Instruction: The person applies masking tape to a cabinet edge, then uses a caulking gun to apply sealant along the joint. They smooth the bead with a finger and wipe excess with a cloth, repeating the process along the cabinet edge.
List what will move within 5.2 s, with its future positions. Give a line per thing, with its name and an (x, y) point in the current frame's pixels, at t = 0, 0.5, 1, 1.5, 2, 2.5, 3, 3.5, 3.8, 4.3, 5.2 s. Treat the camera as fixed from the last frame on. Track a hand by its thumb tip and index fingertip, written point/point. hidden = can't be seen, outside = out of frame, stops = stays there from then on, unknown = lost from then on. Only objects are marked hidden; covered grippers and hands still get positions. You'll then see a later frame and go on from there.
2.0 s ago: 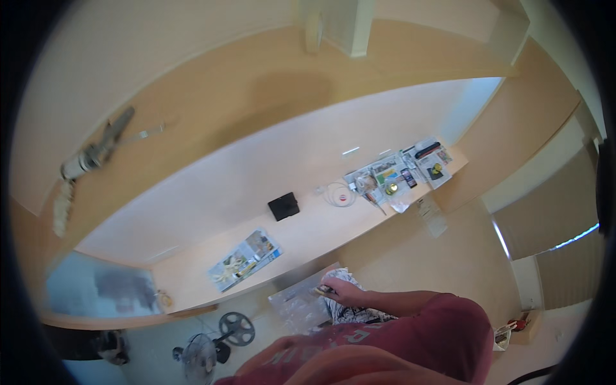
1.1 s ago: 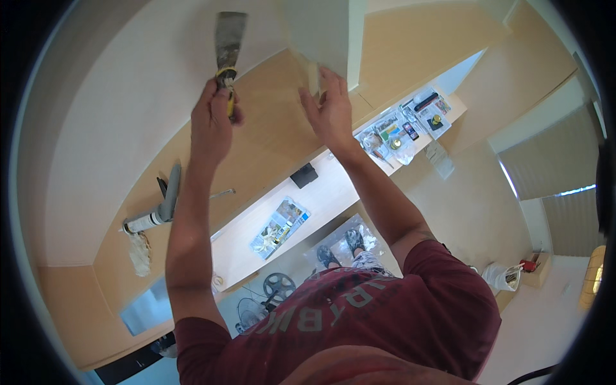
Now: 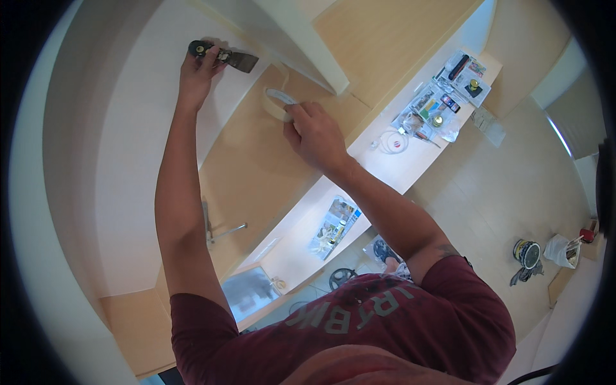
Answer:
putty knife with black and yellow handle: (221, 55) (238, 47) stops
roll of masking tape: (280, 104) (277, 104) (277, 101) (279, 97) (279, 93) stops
left hand: (216, 47)/(214, 44) (238, 43)/(232, 36) (237, 39)/(231, 34) (237, 37)/(233, 35) (238, 37)/(234, 34) (238, 39)/(234, 35) (237, 39)/(232, 35) (237, 40)/(233, 36) stops
right hand: (291, 123)/(289, 110) (287, 125)/(288, 112) (288, 123)/(289, 109) (289, 119)/(290, 103) (289, 113)/(290, 97) (289, 114)/(289, 97) (290, 110)/(291, 94) (289, 110)/(291, 94) (290, 109)/(291, 93) (290, 110)/(291, 92) (288, 116)/(289, 99)

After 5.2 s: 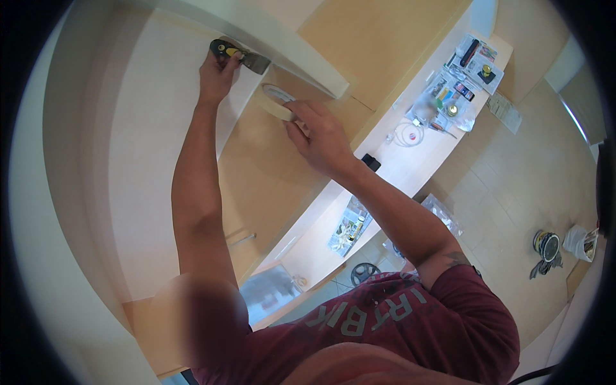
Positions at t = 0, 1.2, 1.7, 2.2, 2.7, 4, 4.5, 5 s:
putty knife with black and yellow handle: (240, 56) (242, 53) (177, 211) (238, 313) (247, 326) (226, 280) stops
roll of masking tape: (279, 102) (230, 138) (405, 239) (407, 230) (285, 224) (243, 151) (275, 271) (254, 283)
left hand: (237, 53)/(231, 47) (244, 49)/(234, 43) (169, 207)/(158, 195) (213, 295)/(222, 285) (213, 312)/(224, 299) (234, 273)/(219, 264) (249, 281)/(268, 272) (247, 286)/(246, 265)
right hand: (289, 127)/(289, 110) (250, 152)/(238, 148) (416, 261)/(411, 250) (415, 238)/(415, 216) (278, 203)/(284, 206) (251, 133)/(242, 138) (262, 255)/(258, 252) (294, 280)/(303, 277)

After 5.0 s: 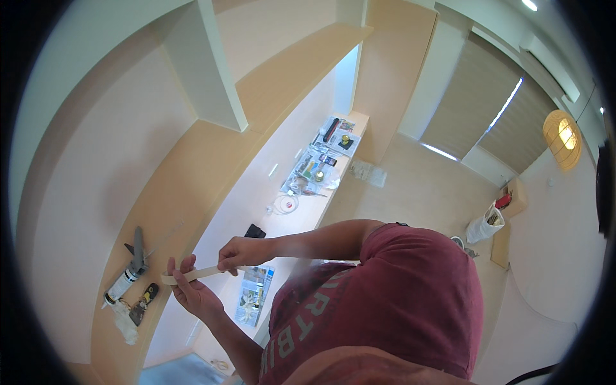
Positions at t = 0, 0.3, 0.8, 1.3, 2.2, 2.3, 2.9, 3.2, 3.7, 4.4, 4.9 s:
roll of masking tape: (179, 278) (164, 255) (214, 193) (206, 188) (206, 192) (207, 192) (209, 203) (194, 226) (228, 244) (204, 280) (183, 275)
left hand: (174, 275)/(171, 257) (166, 248)/(164, 234) (231, 193)/(221, 180) (223, 187)/(213, 173) (221, 187)/(213, 178) (221, 186)/(213, 176) (216, 194)/(207, 175) (197, 220)/(188, 197) (199, 245)/(207, 222) (212, 277)/(198, 262) (169, 284)/(167, 262)
right hand: (218, 268)/(225, 273) (229, 255)/(233, 260) (267, 215)/(266, 223) (254, 213)/(253, 222) (257, 216)/(259, 224) (258, 215)/(260, 222) (257, 210)/(260, 216) (240, 224)/(243, 229) (244, 242)/(235, 235) (214, 271)/(203, 265) (222, 271)/(223, 275)

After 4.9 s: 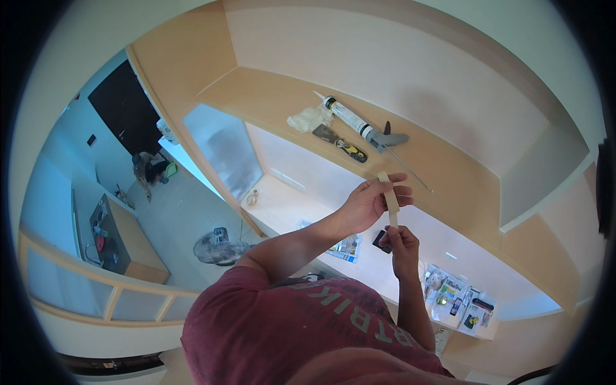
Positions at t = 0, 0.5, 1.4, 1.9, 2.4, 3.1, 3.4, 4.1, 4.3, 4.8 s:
roll of masking tape: (388, 192) (390, 161) (392, 168) (379, 169) (365, 166) (361, 175) (389, 195) (387, 191) (379, 182) (378, 186)
left hand: (385, 180)/(402, 176) (386, 150)/(404, 151) (381, 143)/(396, 145) (372, 145)/(390, 148) (351, 140)/(368, 143) (352, 148)/(373, 152) (383, 173)/(404, 182) (379, 165)/(399, 170) (374, 163)/(390, 167) (372, 167)/(392, 174)
right hand: (391, 229)/(385, 229) (409, 237)/(399, 238) (414, 219)/(401, 223) (396, 198)/(385, 203) (391, 208)/(379, 213) (389, 209)/(385, 212) (385, 208)/(389, 201) (401, 222)/(391, 228) stops

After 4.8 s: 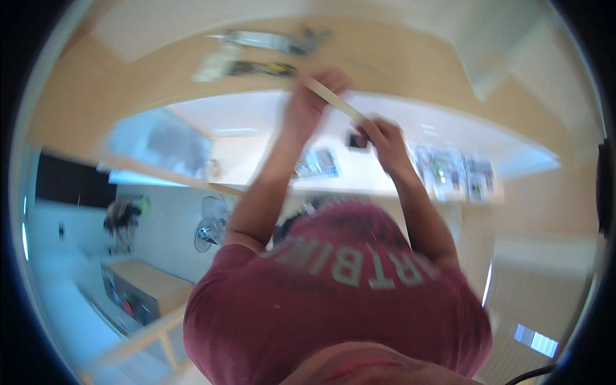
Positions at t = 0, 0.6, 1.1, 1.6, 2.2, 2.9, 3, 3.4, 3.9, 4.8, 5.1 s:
roll of masking tape: (321, 90) (333, 105) (354, 107) (509, 123) (509, 113) (515, 113) stops
gray caulking gun with sealant cartridge: (283, 42) (283, 42) (283, 42) (283, 42) (283, 42) (283, 42) (283, 42) (283, 44) (409, 107) (488, 62) (496, 41)
left hand: (304, 75)/(331, 72) (314, 85)/(341, 82) (335, 94)/(358, 91) (376, 124)/(386, 126) (354, 106)/(354, 103) (243, 62)/(239, 55) (247, 61)/(244, 52) (262, 59)/(260, 53) (270, 59)/(266, 50) (499, 15)/(498, 29) (509, 6)/(504, 16)
right hand: (366, 121)/(357, 132) (350, 119)/(349, 108) (364, 119)/(366, 123) (502, 131)/(501, 130) (511, 116)/(514, 112) (392, 82)/(388, 65) (354, 66)/(349, 46) (285, 59)/(292, 42) (407, 119)/(412, 111) (464, 80)/(470, 80) (473, 53)/(475, 60)

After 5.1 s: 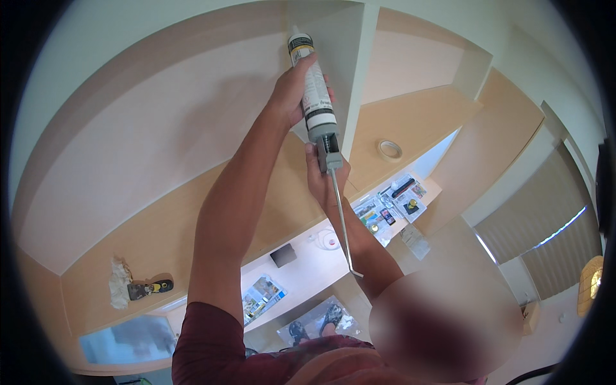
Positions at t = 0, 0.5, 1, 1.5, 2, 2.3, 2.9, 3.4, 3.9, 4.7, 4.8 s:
gray caulking gun with sealant cartridge: (321, 117) (306, 97) (302, 95) (302, 96) (305, 106) (308, 117) (311, 133) (313, 144) (326, 203) (346, 168) (342, 163)
left hand: (315, 54)/(318, 69) (305, 38)/(307, 51) (306, 36)/(304, 48) (307, 38)/(303, 50) (310, 49)/(305, 63) (311, 60)/(306, 73) (312, 81)/(305, 91) (312, 98)/(308, 109) (307, 139)/(318, 152) (309, 133)/(330, 134) (308, 129)/(329, 129)
right hand: (308, 149)/(315, 153) (295, 126)/(304, 131) (289, 119)/(292, 125) (285, 121)/(287, 123) (288, 130)/(292, 131) (292, 140)/(293, 139) (293, 158)/(294, 159) (295, 174)/(297, 179) (334, 260)/(338, 230) (373, 127)/(363, 125) (365, 118)/(357, 119)

